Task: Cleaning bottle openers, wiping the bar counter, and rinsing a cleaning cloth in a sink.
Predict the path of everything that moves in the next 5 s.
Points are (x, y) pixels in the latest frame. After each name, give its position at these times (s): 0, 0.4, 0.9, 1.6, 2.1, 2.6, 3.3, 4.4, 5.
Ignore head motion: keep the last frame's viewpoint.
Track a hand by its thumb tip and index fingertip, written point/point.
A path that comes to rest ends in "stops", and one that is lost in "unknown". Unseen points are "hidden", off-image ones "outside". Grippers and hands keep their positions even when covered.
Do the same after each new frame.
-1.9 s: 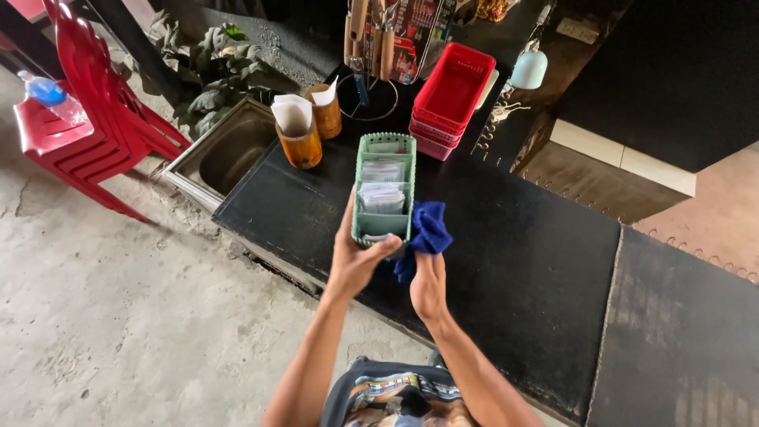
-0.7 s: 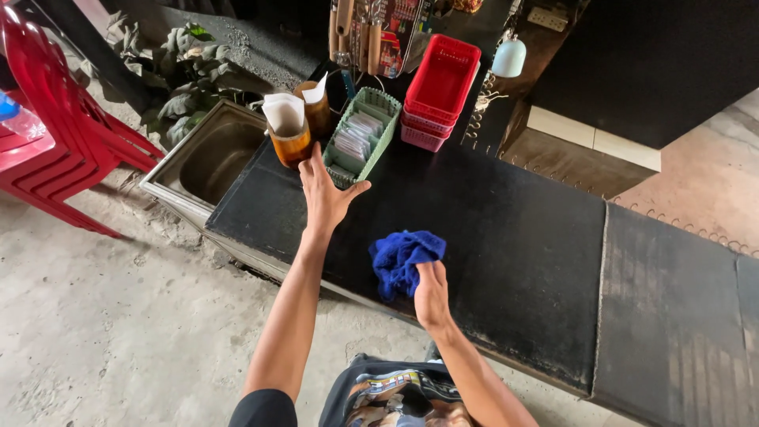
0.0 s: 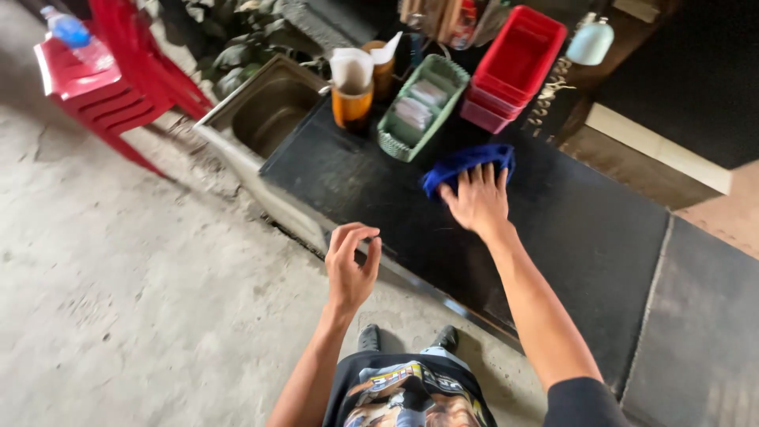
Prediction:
blue cleaning cloth: (470, 170) (345, 197) (358, 179) (628, 294) outside (680, 379) (734, 274) outside outside
left hand: (375, 239)/(374, 232) (322, 240)/(319, 234) (356, 208)/(345, 188) (630, 327)/(622, 290) outside/(694, 407) (680, 410)/(689, 377) (746, 291)/(742, 262) outside outside
right hand: (440, 186)/(462, 165) (320, 229)/(330, 202) (345, 214)/(342, 185) (597, 328)/(604, 301) outside/(730, 417) (682, 418)/(702, 384) (742, 298)/outside outside outside

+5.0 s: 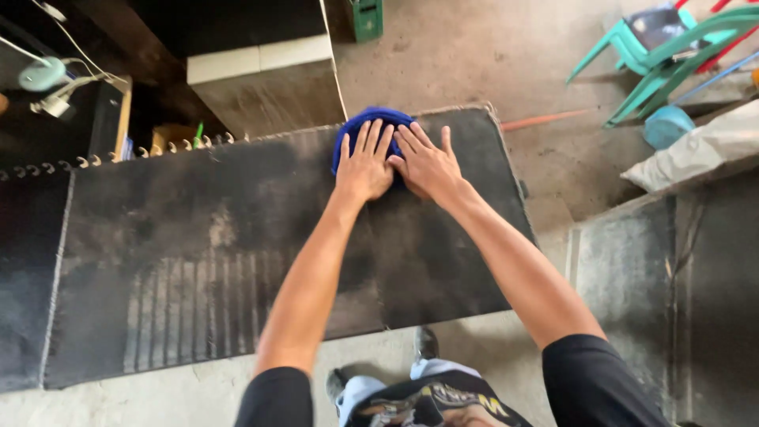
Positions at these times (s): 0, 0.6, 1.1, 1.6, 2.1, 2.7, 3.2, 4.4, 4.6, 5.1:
blue cleaning cloth: (375, 140) (412, 197) (415, 130) (447, 218) (400, 371) outside outside outside outside outside
left hand: (392, 164)/(389, 129) (437, 236)/(431, 190) (434, 161)/(429, 126) (454, 262)/(456, 227) (385, 362)/(384, 352) outside outside outside outside outside
right hand: (394, 163)/(400, 134) (446, 219)/(444, 187) (438, 153)/(438, 126) (465, 263)/(461, 232) (408, 349)/(409, 337) outside outside outside outside outside

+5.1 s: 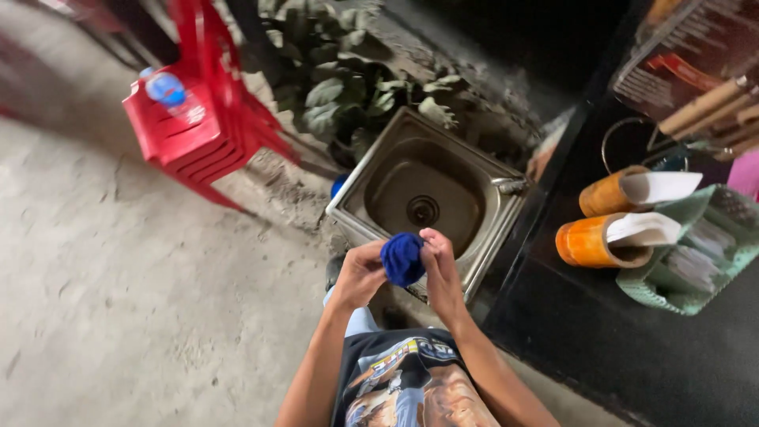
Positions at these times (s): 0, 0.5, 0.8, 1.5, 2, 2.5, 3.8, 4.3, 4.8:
blue cleaning cloth: (403, 259) (440, 171) (461, 151) (492, 175) (469, 207) (483, 181) (489, 191) (490, 192) (495, 180)
chrome tap handle: (519, 184) (519, 184) (533, 185) (539, 152) (564, 123) stops
left hand: (390, 269)/(404, 258) (432, 153)/(453, 163) (453, 135)/(473, 154) (491, 156)/(507, 167) (479, 179)/(471, 190) (489, 160)/(485, 179) (479, 189)/(486, 203) (484, 173)/(474, 194) (507, 163)/(500, 173)
right hand: (425, 249)/(423, 232) (510, 193)/(502, 198) (545, 176)/(538, 179) (539, 173)/(534, 171) (484, 205)/(473, 207) (487, 164)/(482, 179) (494, 160)/(502, 161) (490, 179)/(491, 178) (505, 181)/(510, 175)

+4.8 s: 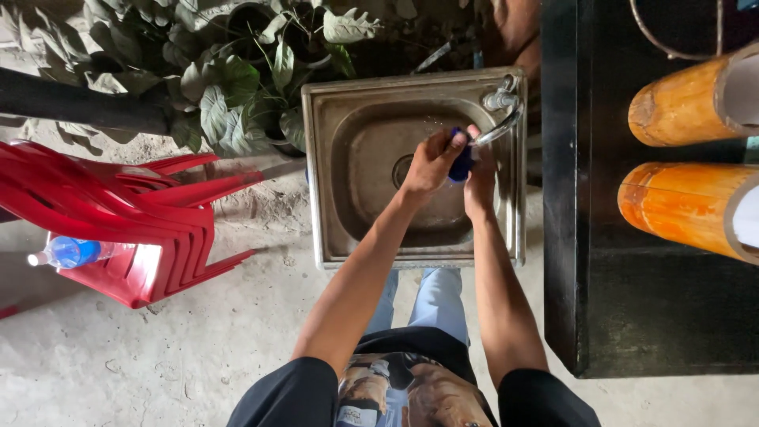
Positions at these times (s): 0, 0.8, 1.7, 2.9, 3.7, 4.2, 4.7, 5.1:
blue cleaning cloth: (460, 158) (458, 169) (476, 153) (459, 178) (449, 175) (458, 185) (416, 197) (411, 196)
chrome tap handle: (508, 85) (508, 85) (508, 85) (520, 102) (509, 106) (521, 103) (512, 136) (512, 136)
left hand: (462, 138)/(461, 149) (448, 136)/(461, 155) (483, 149)/(483, 138) (468, 152)/(471, 171) (460, 153)/(453, 183) (476, 182)/(459, 163) (413, 185)/(412, 166) (408, 176)/(394, 191)
right hand: (472, 150)/(472, 130) (439, 165)/(461, 166) (499, 133)/(506, 125) (535, 99)/(538, 85) (505, 88)/(521, 81) (520, 99)/(520, 93) (398, 227)/(405, 178) (400, 193)/(412, 187)

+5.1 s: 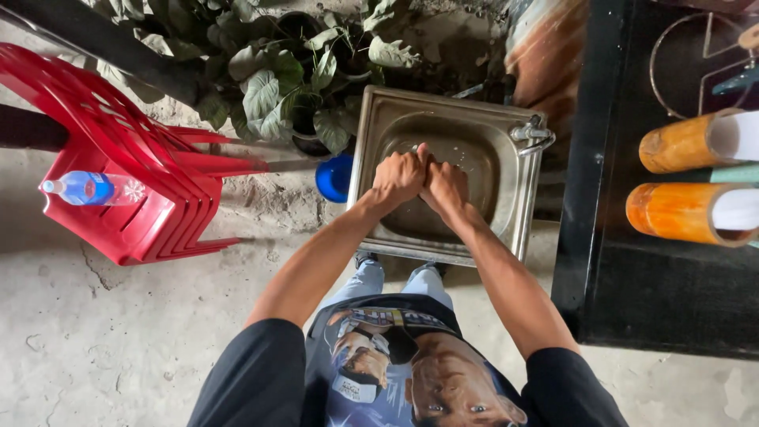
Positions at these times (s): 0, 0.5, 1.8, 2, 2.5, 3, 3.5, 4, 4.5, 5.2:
blue cleaning cloth: (423, 174) (427, 170) (410, 174) (394, 183) (412, 200) (422, 208) (437, 187) (447, 193) (417, 212) (418, 160)
left hand: (425, 155)/(409, 169) (428, 162)/(406, 151) (427, 157)/(421, 144) (378, 145)/(366, 121) (406, 202)/(403, 178) (418, 226)/(420, 163) (414, 209)/(412, 193) (436, 220)/(443, 180) (415, 199)/(435, 185) (405, 175)/(411, 125)
right hand: (415, 169)/(425, 168) (414, 198)/(427, 152) (400, 201)/(406, 187) (405, 202)/(412, 181) (411, 201)/(414, 176) (442, 206)/(409, 147) (473, 189)/(466, 153) (417, 205)/(428, 175) (397, 227)/(405, 216) (414, 175)/(427, 166)

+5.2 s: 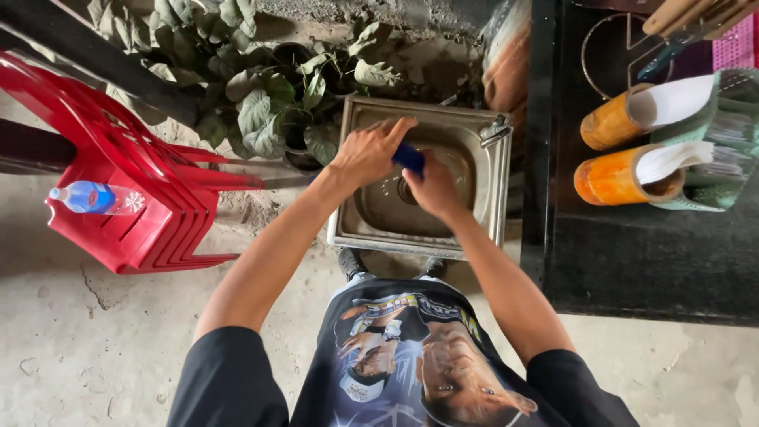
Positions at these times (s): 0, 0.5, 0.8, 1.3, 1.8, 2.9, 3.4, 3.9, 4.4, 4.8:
blue cleaning cloth: (407, 159) (396, 195) (397, 195) (397, 200) (410, 166) (398, 193) (401, 194) (328, 223) (238, 408) outside
left hand: (395, 172)/(401, 127) (387, 185)/(406, 174) (390, 189)/(388, 190) (403, 218)/(394, 221) (390, 173)/(398, 142) (407, 206)/(408, 206) (397, 214)/(397, 184) (331, 195)/(336, 198) (203, 415)/(219, 385) outside
right hand: (403, 173)/(415, 166) (382, 207)/(391, 209) (394, 200)/(396, 190) (401, 190)/(394, 183) (422, 166)/(416, 177) (391, 181)/(411, 189) (409, 181)/(415, 182) (361, 224)/(368, 206) outside/(210, 402) outside

